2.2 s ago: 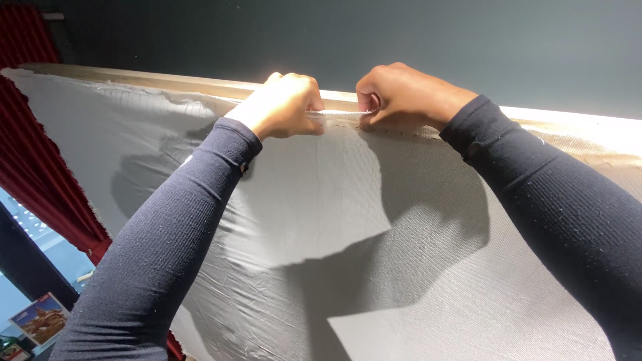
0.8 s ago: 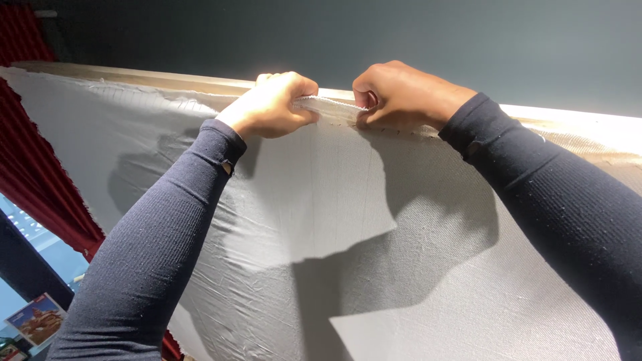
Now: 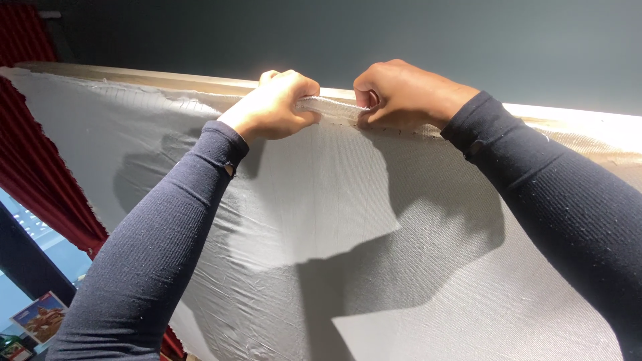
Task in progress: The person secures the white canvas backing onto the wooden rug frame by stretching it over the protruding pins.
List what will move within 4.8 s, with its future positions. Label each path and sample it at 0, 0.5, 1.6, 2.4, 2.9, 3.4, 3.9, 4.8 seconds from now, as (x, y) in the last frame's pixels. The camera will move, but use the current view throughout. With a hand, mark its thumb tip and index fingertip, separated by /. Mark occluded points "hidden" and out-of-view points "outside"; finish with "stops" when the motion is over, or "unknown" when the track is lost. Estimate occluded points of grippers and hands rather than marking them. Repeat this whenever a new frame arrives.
white canvas backing cloth: (328, 234) (327, 234) (329, 234) (319, 235) (309, 235) (313, 238) (332, 239) (348, 228)
left hand: (315, 121)/(311, 104) (311, 123)/(310, 104) (319, 122)/(310, 111) (317, 108)/(309, 99) (309, 104)/(301, 101) (318, 134)/(316, 130) (317, 123)/(315, 120) (330, 118)/(329, 122)
right hand: (358, 124)/(381, 113) (359, 123)/(378, 115) (364, 126)/(385, 114) (359, 119)/(375, 109) (337, 128)/(336, 119) (323, 127)/(330, 120) (326, 115)/(329, 111) (334, 111)/(337, 109)

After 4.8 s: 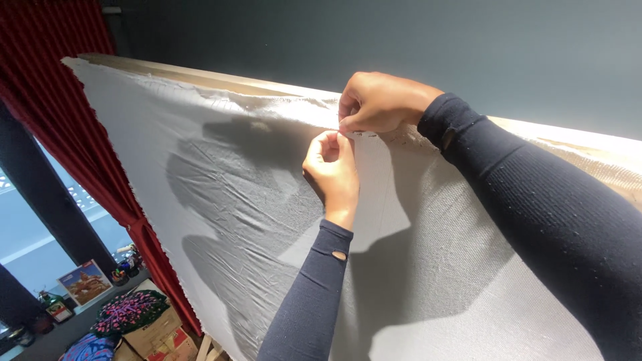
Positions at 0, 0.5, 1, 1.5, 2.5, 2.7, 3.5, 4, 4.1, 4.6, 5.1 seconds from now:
left hand: (342, 133)/(341, 137) (345, 135)/(342, 134) (345, 135)/(344, 131) (347, 140)/(336, 136) (346, 139)/(335, 132) (344, 139)/(337, 132) (347, 137)/(339, 128) (347, 140)/(341, 133) (349, 139)/(343, 133) (351, 140)/(344, 134) (362, 144)/(347, 134)
right hand: (344, 129)/(348, 125) (347, 132)/(353, 124) (350, 130)/(355, 120) (354, 128)/(344, 112) (348, 130)/(356, 128) (349, 129)/(349, 125) (344, 123)/(350, 113) (344, 125)/(348, 112) (346, 125)/(351, 112) (350, 122)/(372, 114) (355, 110)/(364, 100)

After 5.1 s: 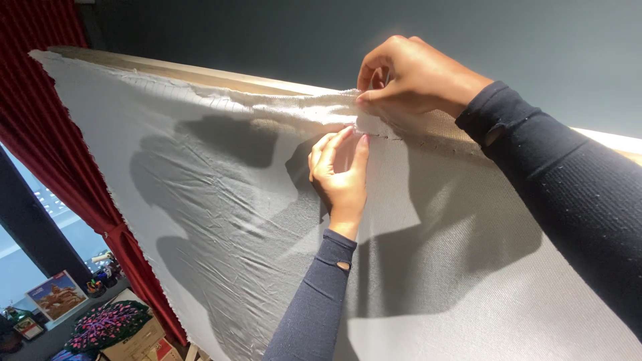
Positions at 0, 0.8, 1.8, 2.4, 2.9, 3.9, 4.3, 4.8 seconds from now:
white canvas backing cloth: (362, 243) (351, 240) stops
left hand: (366, 141)/(350, 130) (341, 136)/(334, 123) (337, 138)/(327, 109) (334, 136)/(322, 109) (332, 131)/(319, 104) (329, 129)/(324, 101) (316, 139)/(313, 103) (322, 129)/(314, 111)
right hand: (360, 104)/(369, 94) (349, 125)/(360, 116) (364, 126)/(357, 126) (359, 134)/(356, 130) stops

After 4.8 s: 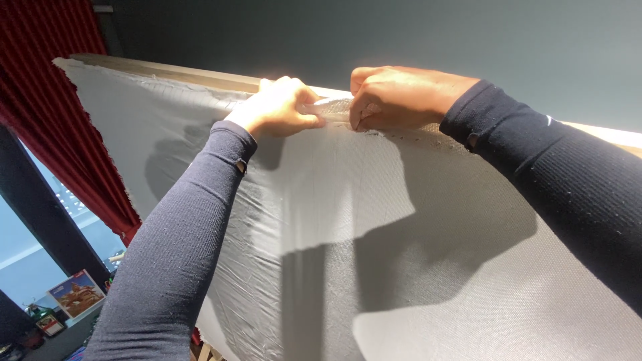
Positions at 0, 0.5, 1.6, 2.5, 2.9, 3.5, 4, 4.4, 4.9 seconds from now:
white canvas backing cloth: (349, 237) (347, 236) (347, 240) (345, 244) (344, 240) (348, 237) (353, 234) (373, 232) (359, 228)
left hand: (322, 126)/(314, 107) (321, 120)/(315, 101) (327, 120)/(317, 101) (328, 134)/(325, 129) (326, 129)/(324, 128) (340, 145)/(327, 126) (380, 139)/(362, 112) (416, 144)/(408, 120) (403, 145)/(398, 139)
right hand: (360, 129)/(357, 129) (358, 126)/(357, 126) (358, 126)/(355, 128) (377, 107)/(376, 102) (380, 111)/(378, 100) (382, 103)/(379, 96) (434, 119)/(432, 101) (434, 110)/(456, 98) (452, 116)/(460, 101)

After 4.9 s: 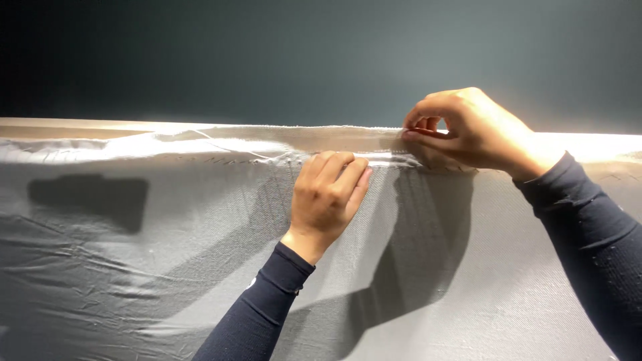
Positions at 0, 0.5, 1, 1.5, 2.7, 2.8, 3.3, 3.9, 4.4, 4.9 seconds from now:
left hand: (369, 171)/(362, 165) (366, 172)/(360, 166) (366, 171)/(363, 170) (369, 174)/(367, 167) (372, 169)/(367, 171) (370, 171)/(368, 171) (370, 171)/(367, 173) (382, 174)/(377, 165) stops
right hand: (407, 141)/(409, 127) (406, 160)/(406, 146) (395, 159)/(396, 152) (392, 153)/(402, 160) (384, 171)/(415, 169) (386, 170)/(415, 166) (389, 164)/(416, 162) (386, 159)/(411, 154) (397, 172)/(415, 160) (400, 162)/(414, 157)

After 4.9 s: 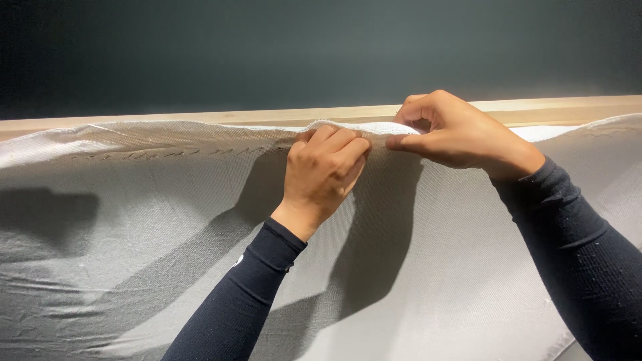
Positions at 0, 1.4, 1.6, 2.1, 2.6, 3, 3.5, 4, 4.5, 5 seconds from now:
white canvas backing cloth: (327, 255) (333, 254) (334, 256) (335, 257) (336, 259) stops
left hand: (367, 152)/(362, 150) (371, 149)/(366, 148) (372, 150)/(366, 149) (375, 161)/(375, 145) (377, 156)/(372, 155) (379, 153)/(373, 156) (381, 152)/(375, 155) (381, 156)/(376, 154) (388, 162)/(390, 130) (386, 155)/(382, 148)
right hand: (387, 144)/(398, 139) (390, 144)/(403, 142) (390, 148)/(404, 143) (393, 142)/(403, 124) (395, 160)/(408, 143) (398, 151)/(411, 144) (399, 149)/(409, 143) (402, 146)/(419, 133) (410, 145)/(425, 133) (403, 163)/(416, 146)

